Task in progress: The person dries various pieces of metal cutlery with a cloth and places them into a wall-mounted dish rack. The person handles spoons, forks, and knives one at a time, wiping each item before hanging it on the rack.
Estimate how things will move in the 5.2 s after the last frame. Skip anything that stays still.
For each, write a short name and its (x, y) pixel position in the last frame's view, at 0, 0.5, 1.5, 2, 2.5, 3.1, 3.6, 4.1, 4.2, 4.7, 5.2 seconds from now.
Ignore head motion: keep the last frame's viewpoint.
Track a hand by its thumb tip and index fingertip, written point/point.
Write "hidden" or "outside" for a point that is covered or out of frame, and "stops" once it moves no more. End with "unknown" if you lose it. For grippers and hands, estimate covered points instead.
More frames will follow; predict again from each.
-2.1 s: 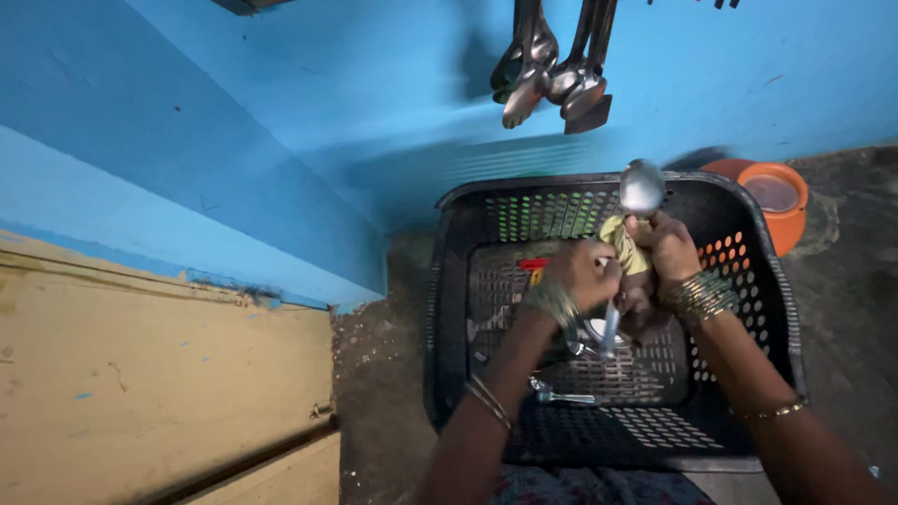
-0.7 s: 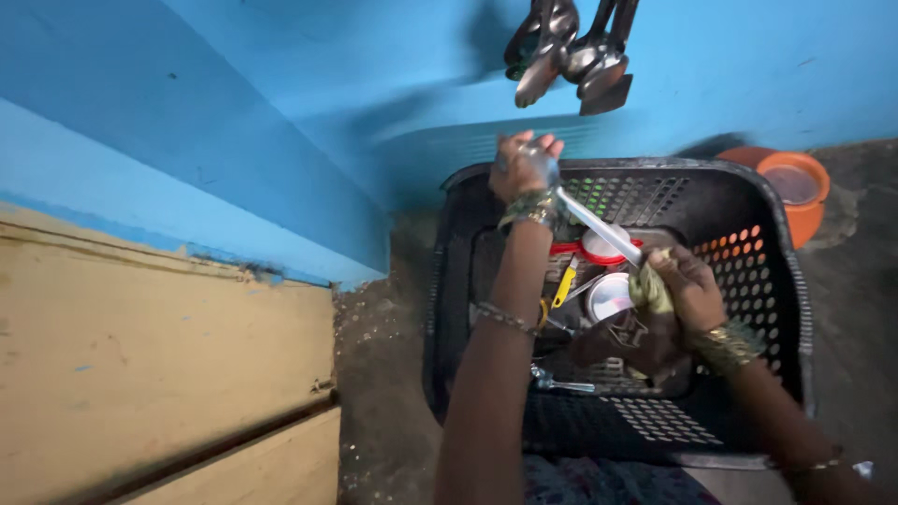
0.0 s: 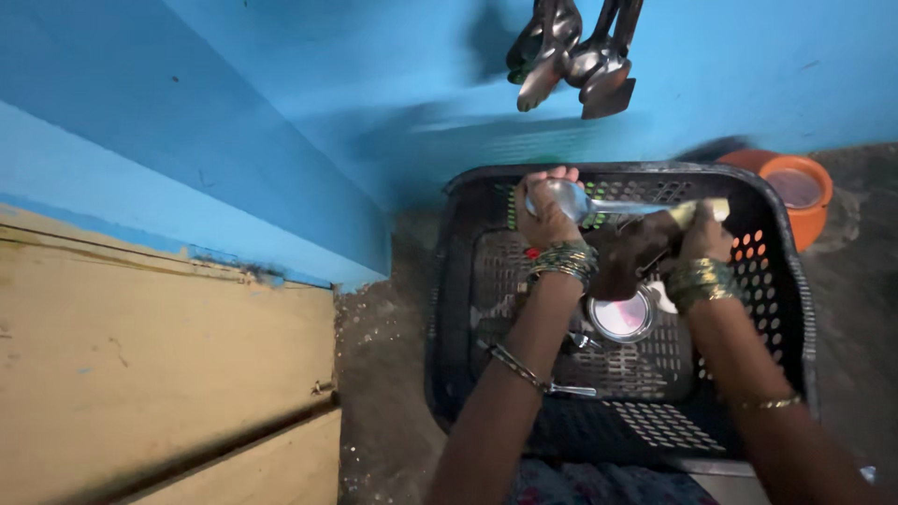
steel ladle: (610, 206) (611, 185) (602, 176) (584, 191) (573, 203) (574, 209) (581, 207) (630, 215) (615, 225) (610, 215) (615, 212)
yellow and brown cloth: (643, 245) (635, 235) (620, 225) (641, 270) (614, 275) (619, 255) (597, 246) (614, 289) (609, 299) (617, 266) (612, 251)
left hand: (540, 179)/(541, 177) (516, 167)/(530, 165) (606, 203)/(607, 223) (590, 211)/(599, 214) (573, 214)/(585, 216) (592, 214)/(583, 224) (580, 210)/(603, 214) (618, 226)/(626, 226) (605, 242)/(593, 252) (590, 232)/(580, 255) (598, 234)/(588, 244)
right hand: (708, 200)/(685, 213) (694, 188)/(656, 178) (610, 232)/(617, 219) (664, 205)/(678, 204) (604, 259)/(623, 256) (627, 243)/(610, 233) (604, 262)/(604, 244) (629, 227)/(618, 225) (618, 238)/(612, 242) (642, 229)/(631, 239) (630, 241)/(621, 224)

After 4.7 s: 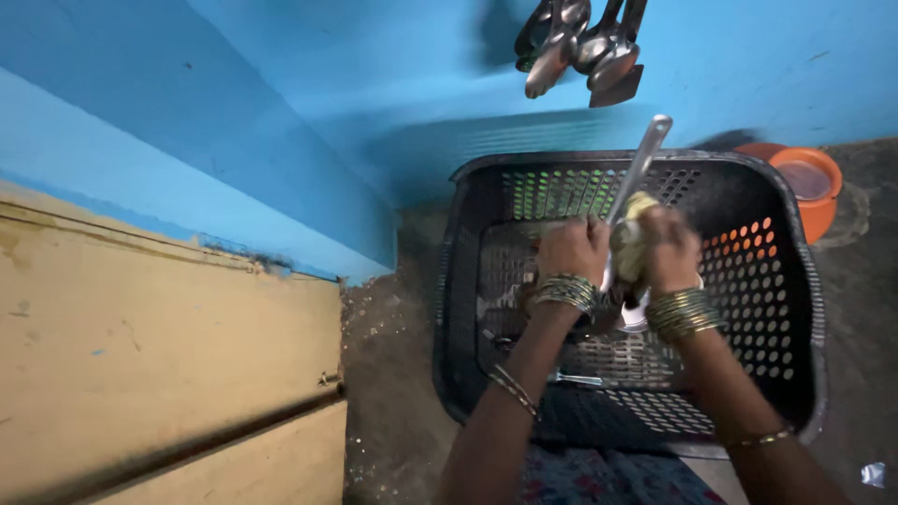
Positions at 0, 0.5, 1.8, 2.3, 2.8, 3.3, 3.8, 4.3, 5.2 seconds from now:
steel ladle: (623, 201) (629, 197) (674, 226) (597, 192) (611, 202) (652, 181) (692, 112) outside outside
yellow and brown cloth: (629, 252) (625, 236) (696, 172) (623, 247) (631, 230) (665, 277) (690, 149) (690, 73) (726, 41)
left hand: (602, 218)/(591, 241) (610, 220)/(599, 230) (650, 236)/(640, 205) (608, 195)/(592, 197) (616, 214)/(607, 217) (647, 208)/(634, 204) (658, 135)/(654, 134) outside outside
right hand: (655, 215)/(643, 226) (643, 226)/(635, 209) (744, 151)/(749, 145) (659, 230)/(640, 239) (627, 256)/(625, 234) (658, 166)/(678, 137) (693, 77)/(711, 28) outside outside

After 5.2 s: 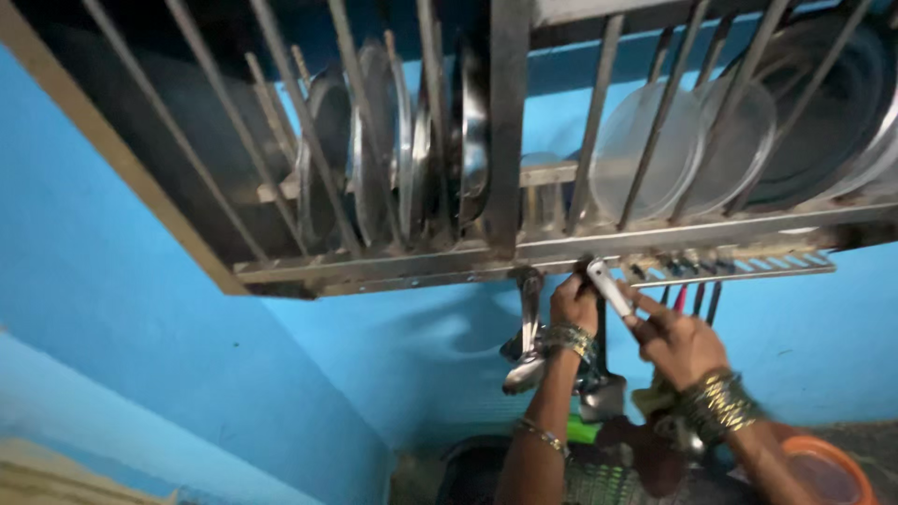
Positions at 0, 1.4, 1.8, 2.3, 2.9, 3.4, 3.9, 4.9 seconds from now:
steel ladle: (638, 330) (642, 277) (651, 280) (654, 285) (608, 335) (591, 343) (583, 359) (576, 336)
yellow and brown cloth: (650, 428) (714, 372) (714, 378) (733, 361) (618, 445) (598, 451) (617, 463) (609, 458)
left hand: (594, 282)/(595, 274) (604, 284)/(600, 289) (605, 284)/(596, 288) (603, 284)/(594, 288) (590, 280)/(588, 282) (587, 283)/(587, 278) (589, 291)/(591, 282) (591, 320)/(571, 290)
right hand: (631, 324)/(628, 283) (638, 287)/(620, 271) (648, 286)/(626, 280) (653, 284)/(632, 281) (613, 343)/(619, 295) (599, 332)/(611, 296) (588, 360)/(595, 351) (596, 378)/(597, 335)

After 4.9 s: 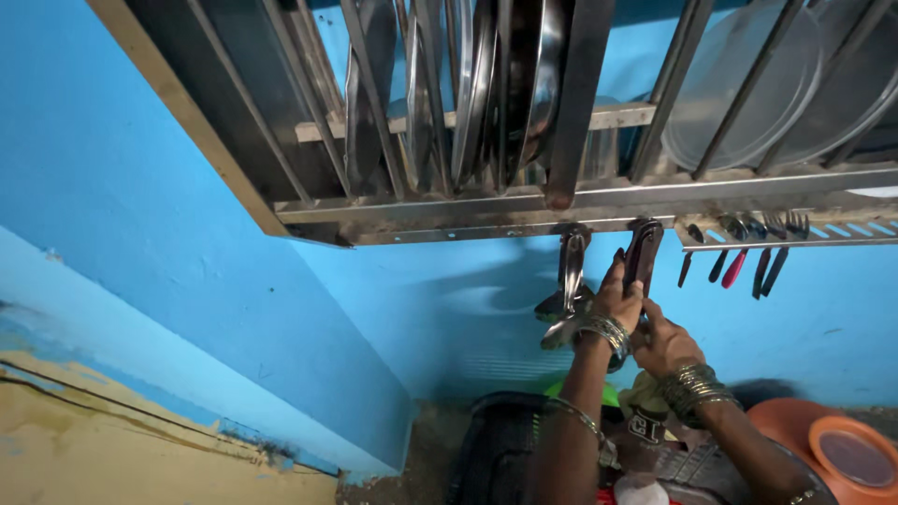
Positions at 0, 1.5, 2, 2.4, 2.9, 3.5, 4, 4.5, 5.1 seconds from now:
steel ladle: (630, 292) (630, 335) stops
yellow and brown cloth: (645, 414) outside outside outside outside outside outside outside outside
left hand: (639, 277)/(619, 245) outside outside outside outside outside outside outside outside
right hand: (638, 336)/(643, 293) outside outside outside outside outside outside outside outside

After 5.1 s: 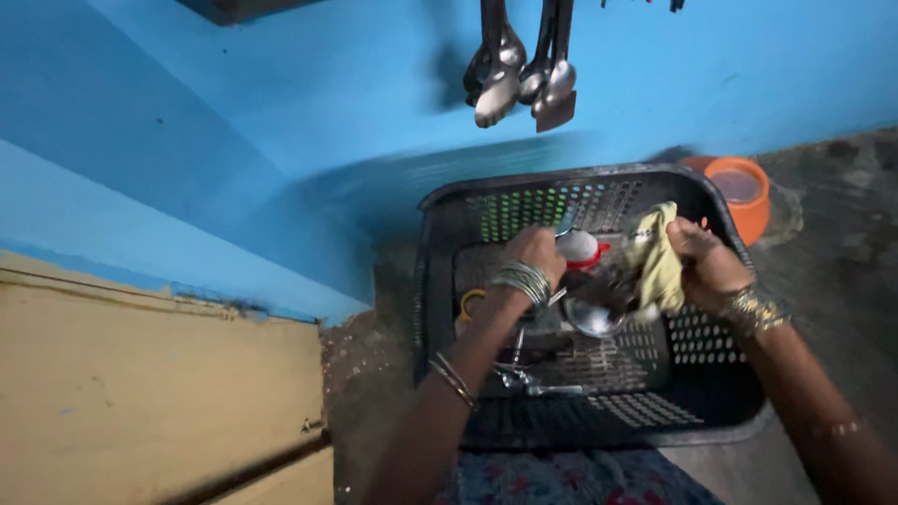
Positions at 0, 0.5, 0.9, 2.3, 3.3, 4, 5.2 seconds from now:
yellow and brown cloth: (643, 267) (581, 245) (615, 267) (588, 293) (558, 298) (573, 323) (602, 307)
steel fork: (564, 227) (614, 234) (587, 255) (590, 235) (551, 216) (542, 232) (568, 280)
left hand: (561, 254)/(553, 250) (608, 296)/(592, 247) (561, 286)/(557, 269) (584, 270)/(551, 242) (542, 191)/(562, 197) (523, 191)/(534, 194) (555, 285)/(546, 290)
right hand: (674, 221)/(647, 229) (615, 232)/(609, 234) (655, 212)/(620, 222) (584, 246)/(566, 254) (573, 259)/(563, 240) (597, 299)/(583, 284) (594, 280)/(587, 270)

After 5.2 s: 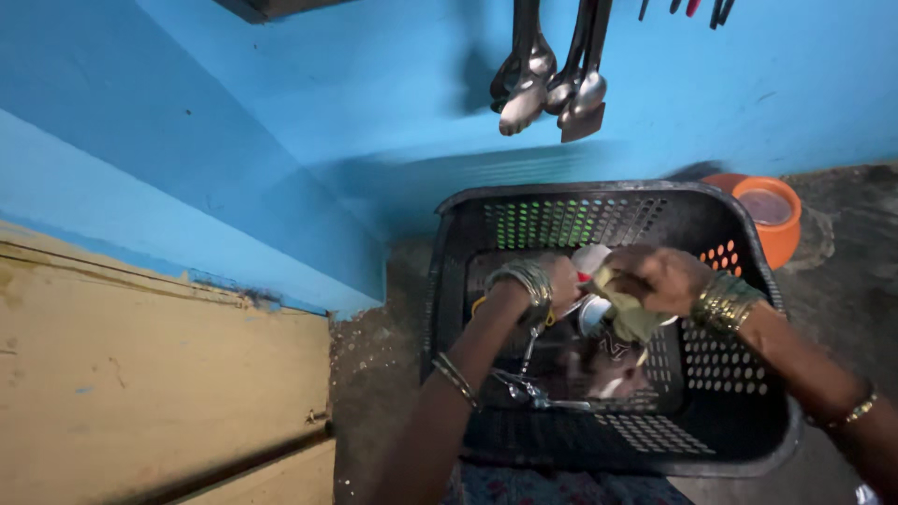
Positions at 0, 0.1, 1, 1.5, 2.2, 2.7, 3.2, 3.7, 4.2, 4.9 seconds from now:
yellow and brown cloth: (620, 320) (627, 329) (650, 304) (724, 112) outside (721, 55) (681, 172) (594, 323) (580, 319) (581, 328)
steel fork: (586, 289) (593, 276) (639, 183) outside outside outside hidden hidden hidden hidden
small steel spoon: (529, 351) (529, 351) (529, 351) (529, 351) (529, 351) (529, 351) (529, 351) (529, 351) (524, 316) (528, 307)
left hand: (573, 293)/(563, 298) (593, 277)/(593, 266) (618, 208)/(606, 197) (706, 19)/outside outside outside (667, 167)/(674, 93) (541, 349)/(540, 333) (532, 346)/(524, 332) (545, 328)/(529, 313)
right hand: (614, 292)/(607, 281) (606, 294)/(599, 284) (641, 188)/(623, 200) outside/(786, 36) outside outside (671, 140)/(671, 122) (592, 345)/(602, 309) (567, 340)/(578, 323) (568, 336)/(585, 327)

